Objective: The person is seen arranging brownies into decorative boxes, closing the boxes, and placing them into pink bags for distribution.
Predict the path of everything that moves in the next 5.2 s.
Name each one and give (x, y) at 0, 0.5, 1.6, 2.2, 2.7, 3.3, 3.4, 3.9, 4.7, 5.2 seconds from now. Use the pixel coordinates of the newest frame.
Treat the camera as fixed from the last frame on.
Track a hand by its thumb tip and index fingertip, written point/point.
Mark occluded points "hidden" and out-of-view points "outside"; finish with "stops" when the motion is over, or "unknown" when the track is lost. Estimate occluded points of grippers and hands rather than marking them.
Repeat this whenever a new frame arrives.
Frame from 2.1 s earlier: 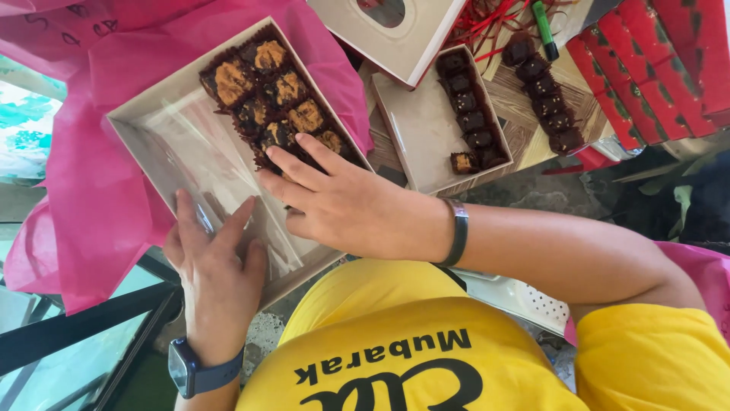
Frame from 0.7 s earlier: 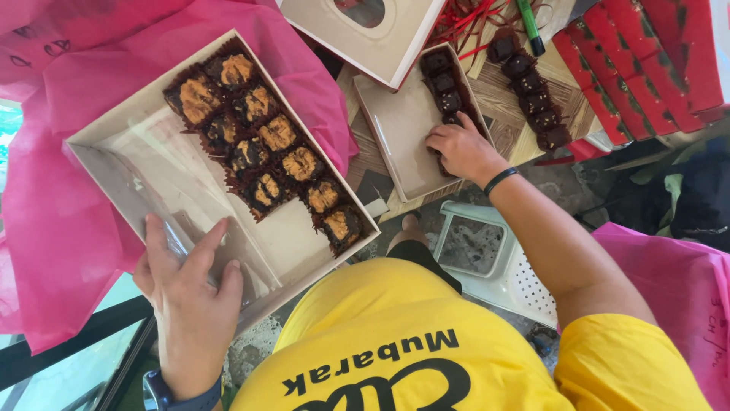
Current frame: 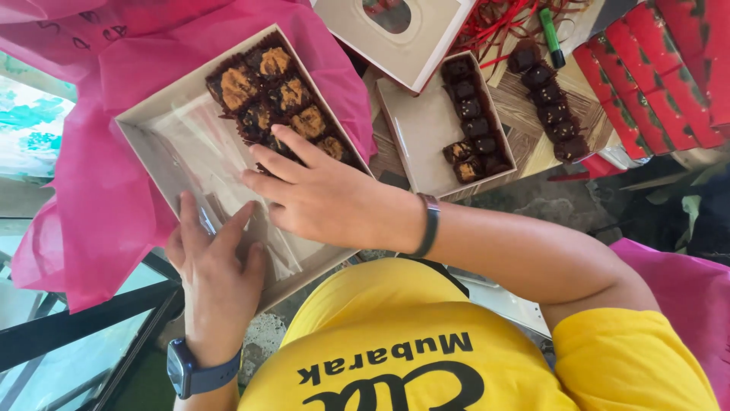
walnut-topped brownie in paper cup: (286, 188) (279, 204) (451, 112) (448, 112) stops
walnut-topped brownie in paper cup: (274, 143) (274, 143) (274, 143) (274, 143) (273, 156) (271, 176) (353, 140) (437, 115) hidden hidden
walnut-topped brownie in paper cup: (255, 118) (255, 118) (255, 118) (255, 118) (255, 118) (255, 118) (255, 118) (255, 118) (243, 120) (234, 121)
right hand: (285, 209)/(285, 213) (285, 214)/(264, 219) (456, 125)/(442, 92) (431, 91)/(416, 68) (261, 175)/(262, 172) (279, 185)/(255, 182) (342, 128)/(320, 120) (442, 117)/(428, 106) (241, 140)/(239, 144) (239, 117)/(245, 130)

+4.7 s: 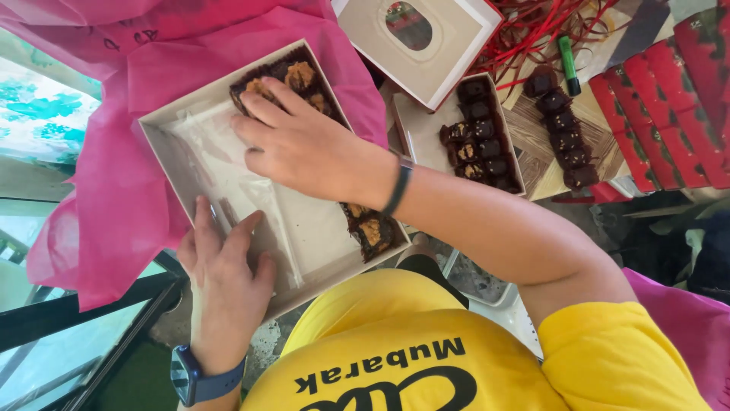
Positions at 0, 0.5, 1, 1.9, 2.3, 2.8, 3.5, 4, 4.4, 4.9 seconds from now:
walnut-topped brownie in paper cup: (263, 130) (254, 132) (275, 133) (458, 103) (450, 115) hidden hidden hidden hidden hidden
walnut-topped brownie in paper cup: (255, 91) (255, 91) (255, 91) (255, 91) (255, 91) (255, 91) (250, 83) (264, 79) (324, 30) (448, 119)
right hand: (260, 152)/(258, 154) (261, 129)/(265, 141) (292, 174)/(259, 172) (454, 113)/(461, 95) (458, 124)/(448, 108) (286, 110)/(259, 107) (270, 103)/(243, 99) (267, 109)/(248, 121) (324, 74)/outside (437, 112)/(430, 102)

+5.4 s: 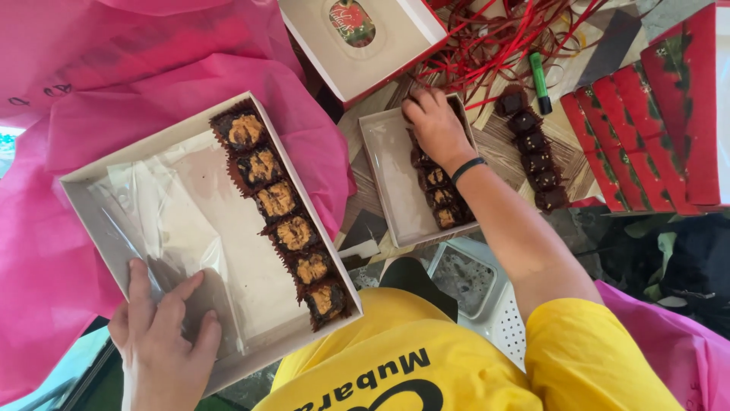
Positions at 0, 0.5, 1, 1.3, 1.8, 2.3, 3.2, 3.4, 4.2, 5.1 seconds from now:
clear plastic sheet: (169, 245) (167, 244) (170, 242) (170, 241) (169, 243) (168, 241) (190, 277) (185, 289) (185, 289) (185, 244)
pair of dark brownies in paper cups: (547, 190) (547, 190) (547, 190) (547, 190) (547, 190) (547, 190) (547, 190) (547, 190) (547, 190) (538, 167)
left hand: (209, 318)/(198, 281) (208, 319)/(196, 281) (209, 317)/(196, 280) (208, 316)/(196, 279) (209, 317)/(196, 280) (206, 316)/(193, 282) (198, 340)/(141, 273) (225, 342)/(181, 268) (167, 349)/(114, 327) (270, 315)/(250, 296)
right hand: (424, 115)/(408, 103) (418, 132)/(404, 114) (411, 130)/(411, 103) (404, 116)/(455, 78) (402, 122)/(452, 78) (412, 156)/(454, 114) (349, 282)/(353, 229) (352, 284)/(351, 239) (392, 148)/(389, 132) (529, 186)/(550, 172)

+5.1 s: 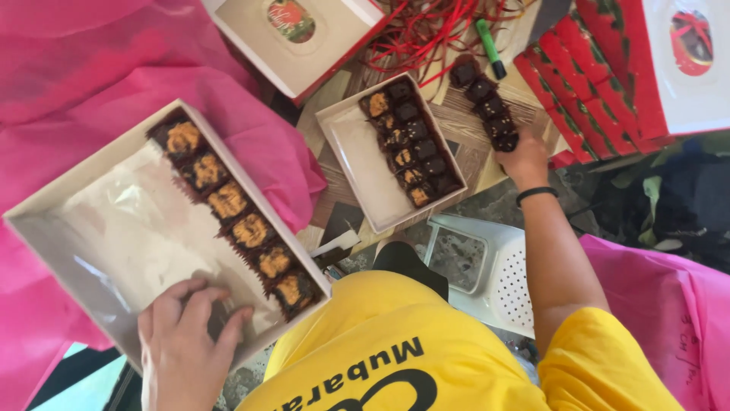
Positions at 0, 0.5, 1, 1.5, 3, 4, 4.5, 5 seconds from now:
large white cardboard box: (169, 253) (184, 248) (181, 243) (188, 234) (174, 256) (186, 235) (193, 242) (186, 251)
clear plastic sheet: (137, 257) (136, 277) (106, 298) (110, 279) (128, 263) (121, 274) (118, 286) (128, 286)
pair of dark brownies in paper cups: (502, 132) (468, 148) (199, 308) (192, 330) (256, 306) stops
pair of dark brownies with nut sprinkles: (486, 99) (486, 99) (486, 99) (486, 99) (487, 112) (172, 236) (203, 243) (198, 226)
left hand: (246, 316)/(223, 301) (200, 300)/(201, 287) (128, 318)/(127, 307) (130, 313)/(140, 286) (121, 321)/(147, 294) (152, 299)/(164, 281) (140, 300)/(156, 290) (113, 319)/(154, 292)
right hand: (496, 153)/(515, 136) (451, 146)/(471, 119) (204, 333)/(215, 289) (190, 346)/(199, 323) (477, 122)/(497, 112) (165, 251)/(178, 229) (193, 290)/(163, 271) (201, 320)/(197, 293)

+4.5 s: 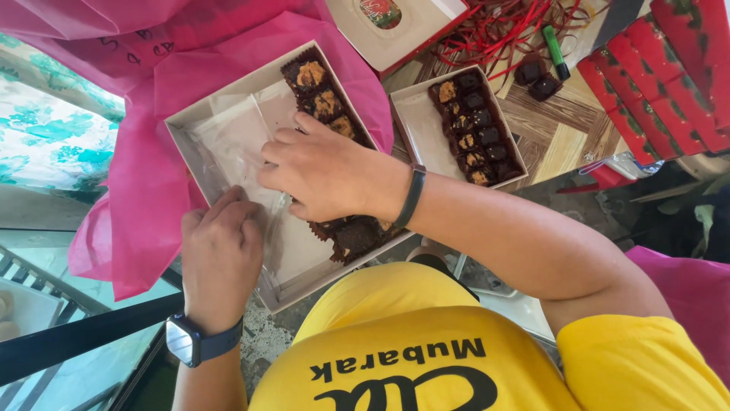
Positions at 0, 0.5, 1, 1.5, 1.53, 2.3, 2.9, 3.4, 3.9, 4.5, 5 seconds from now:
clear plastic sheet: (245, 183) (251, 185) (224, 186) (229, 189) (231, 193) (248, 199) (253, 199) (250, 196) (254, 195) (252, 195) (302, 185)
pair of dark brownies with nut sprinkles: (302, 171) (306, 151) (309, 169) stops
pair of plain dark brownies: (537, 79) (537, 79) (531, 58) (526, 78) (527, 79) (365, 23) (252, 91) (264, 89) (279, 105) stops
left hand: (249, 208)/(258, 207) (241, 207)/(256, 208) (223, 212)/(249, 210) (239, 218)/(250, 213) (243, 221)/(251, 213) (254, 216)/(258, 222) (257, 213)/(255, 224) (249, 217)/(246, 234) (252, 219)/(248, 230) (258, 214)/(255, 223) (329, 199)/(314, 208)
right hand: (294, 207)/(273, 185) (304, 228)/(300, 207) (507, 60)/(546, 30) (520, 87)/(539, 65) (521, 89)/(539, 67) (348, 59)/outside (254, 112)/(265, 89) (262, 148)/(261, 129) (288, 208)/(282, 183) (315, 231)/(308, 214) (406, 189)/(396, 167)

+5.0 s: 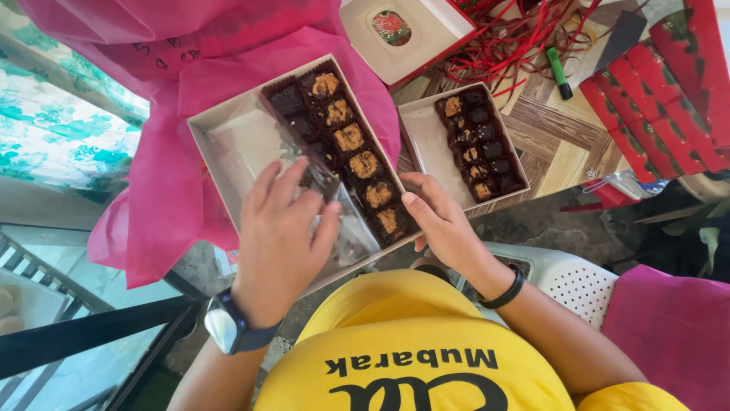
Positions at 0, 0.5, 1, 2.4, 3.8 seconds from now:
large white cardboard box: (306, 177) (307, 177) (300, 185) (271, 168) hidden
red holiday box lid with oval window: (394, 29) (394, 29) (391, 26) (266, 160) (247, 149)
red holiday box lid with oval window: outside outside outside outside (717, 93)
clear plastic sheet: (308, 188) (314, 173) (314, 173) hidden hidden
left hand: (333, 201)/(319, 211) (267, 218)/(249, 189) (241, 232)/(208, 194) (206, 214)/(215, 199) (273, 184)/(277, 164)
right hand: (407, 196)/(399, 176) (414, 192)/(397, 182) (429, 51)/(431, 68) (363, 271)/(367, 214) outside

